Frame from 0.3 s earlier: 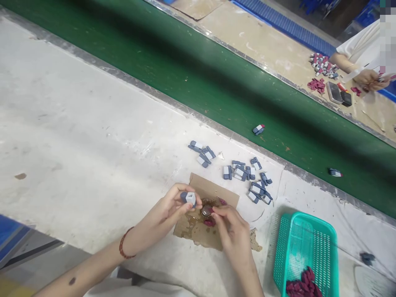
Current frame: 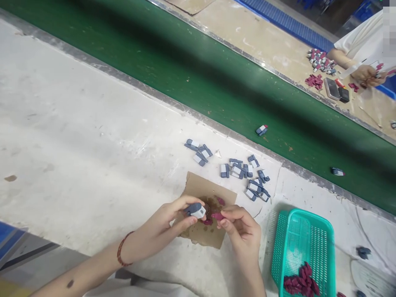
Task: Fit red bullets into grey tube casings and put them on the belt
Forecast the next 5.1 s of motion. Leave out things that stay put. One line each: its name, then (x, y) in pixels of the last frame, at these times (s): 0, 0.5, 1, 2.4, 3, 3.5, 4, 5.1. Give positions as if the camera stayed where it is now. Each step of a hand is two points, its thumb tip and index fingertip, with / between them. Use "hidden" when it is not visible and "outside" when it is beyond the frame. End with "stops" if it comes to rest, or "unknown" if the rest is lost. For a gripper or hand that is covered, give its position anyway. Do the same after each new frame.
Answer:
grey tube casing: (196, 210) (194, 215) (193, 220) (229, 122) (364, 181) stops
red bullet: (217, 216) (212, 220) (203, 221) (236, 120) (281, 136) stops
grey tube casing: (236, 170) (236, 170) (236, 170) (236, 170) (236, 170) (234, 178) (230, 189) (175, 201)
red bullet: hidden hidden hidden hidden (309, 274) (302, 266) (291, 253) hidden
left hand: (197, 214)/(202, 208) (198, 218)/(200, 215) (199, 220)/(204, 225) (231, 122)/(230, 114) (232, 170)/(236, 165) (236, 177)/(238, 175) (232, 196)/(228, 190) (184, 201)/(185, 193)
right hand: (222, 218)/(220, 217) (217, 223)/(214, 224) (207, 225)/(203, 228) (308, 275)/(300, 263) (305, 270)/(298, 266) (307, 269)/(300, 267) (293, 243)/(282, 248) (205, 204)/(203, 215)

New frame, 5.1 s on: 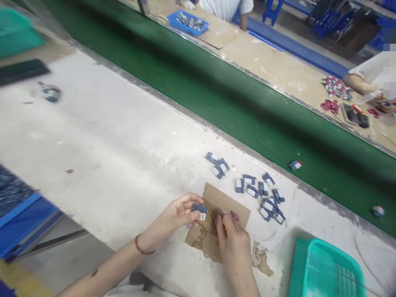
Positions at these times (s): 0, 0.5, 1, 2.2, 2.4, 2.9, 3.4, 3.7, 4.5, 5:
grey tube casing: (199, 212) (196, 219) (192, 227) (229, 241) (245, 256) (247, 148) (251, 142) stops
red bullet: hidden hidden hidden (241, 245) (259, 266) (255, 150) (255, 145) stops
grey tube casing: (212, 158) (212, 158) (212, 158) (212, 158) (212, 158) (212, 158) (213, 163) (207, 167) (219, 213) (225, 232)
red bullet: hidden hidden hidden hidden hidden outside (272, 272) (232, 230) (244, 227) (237, 235)

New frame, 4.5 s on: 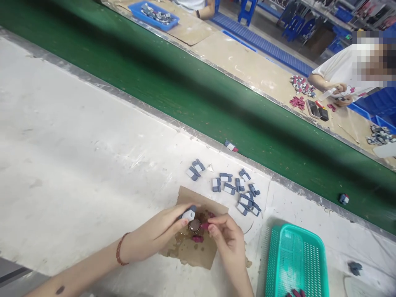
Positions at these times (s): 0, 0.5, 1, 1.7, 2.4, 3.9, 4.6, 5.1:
grey tube casing: (189, 214) (193, 234) (200, 241) (233, 152) (325, 202) stops
red bullet: (207, 226) (197, 235) (193, 238) (223, 144) (291, 182) stops
grey tube casing: (239, 185) (239, 185) (239, 185) (239, 185) (242, 182) (185, 226) (189, 232) (204, 233)
red bullet: hidden hidden hidden outside (282, 276) (202, 229) (199, 234) (216, 236)
left hand: (188, 217)/(201, 207) (190, 235)/(201, 237) (193, 245)/(202, 240) (230, 148)/(226, 146) (247, 188)/(247, 187) (185, 225)/(191, 221) (193, 231)/(195, 236) (203, 231)/(204, 236)
right hand: (209, 224)/(205, 225) (202, 233)/(200, 237) (203, 238)/(201, 243) outside (276, 260)/(270, 268) (207, 220)/(211, 233) (198, 226)/(201, 238) (208, 226)/(206, 237)

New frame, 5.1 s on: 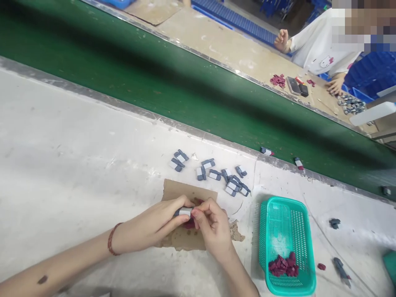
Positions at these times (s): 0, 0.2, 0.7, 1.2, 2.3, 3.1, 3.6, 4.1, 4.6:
grey tube casing: (184, 213) (204, 186) (260, 174) (307, 163) stops
red bullet: (193, 213) (214, 187) (267, 177) (313, 168) stops
grey tube casing: (208, 163) (208, 163) (208, 163) (207, 172) (162, 195) (172, 213) (172, 217) (169, 218) (183, 155)
red bullet: hidden hidden hidden (276, 247) (176, 210) (184, 210) (176, 216) (173, 215) (194, 154)
left hand: (189, 213)/(192, 218) (202, 186)/(203, 179) (211, 140)/(207, 131) (216, 178)/(216, 172) (167, 196)/(167, 193) (177, 215)/(183, 212) (179, 219)/(186, 217) (178, 222)/(181, 221) (190, 159)/(199, 156)
right hand: (194, 209)/(194, 219) (235, 220)/(229, 212) (276, 273)/(270, 270) (269, 244)/(271, 247) (182, 211)/(182, 223) (196, 206)/(195, 213) (185, 213)/(183, 222) (188, 207)/(190, 221) (259, 220)/(256, 216)

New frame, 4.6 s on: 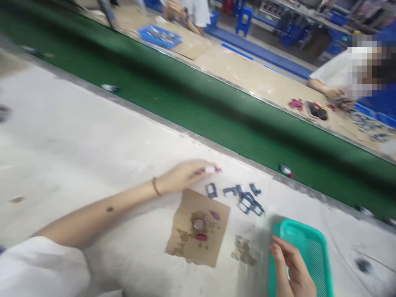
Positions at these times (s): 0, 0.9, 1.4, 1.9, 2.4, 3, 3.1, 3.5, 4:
grey tube casing: (208, 170) (247, 147) stops
red bullet: (218, 170) (253, 147) stops
grey tube casing: (110, 87) (110, 87) (133, 97) (150, 105) (193, 186) (183, 198) (186, 198) (192, 213) (197, 216)
red bullet: hidden hidden hidden (279, 250) (214, 218) (194, 214) (194, 216) (208, 213) (205, 215)
left hand: (212, 173)/(219, 171) (185, 123)/(183, 116) (155, 104)/(145, 95) (148, 92)/(158, 104) (196, 192)/(195, 194) (191, 204)/(191, 194) (192, 209)/(193, 195) (198, 223)/(201, 217) (203, 227)/(206, 222)
right hand: (273, 244)/(269, 240) (281, 281)/(277, 279) unknown

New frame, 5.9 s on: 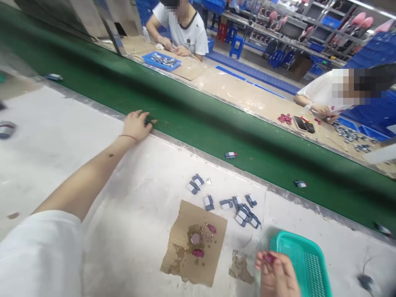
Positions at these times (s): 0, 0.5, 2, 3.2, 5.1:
grey tube casing: (147, 120) (173, 155) (179, 227) (195, 229) (204, 139)
red bullet: (269, 258) (232, 235) (197, 235) (205, 230) (210, 138)
left hand: (153, 125)/(152, 116) (169, 147)/(170, 151) (184, 227)/(185, 223) (202, 235)/(210, 229) unknown
right hand: (268, 254)/(264, 254) (236, 233)/(234, 239) (199, 229)/(198, 244) (207, 225)/(208, 239) (218, 235)/(216, 250)

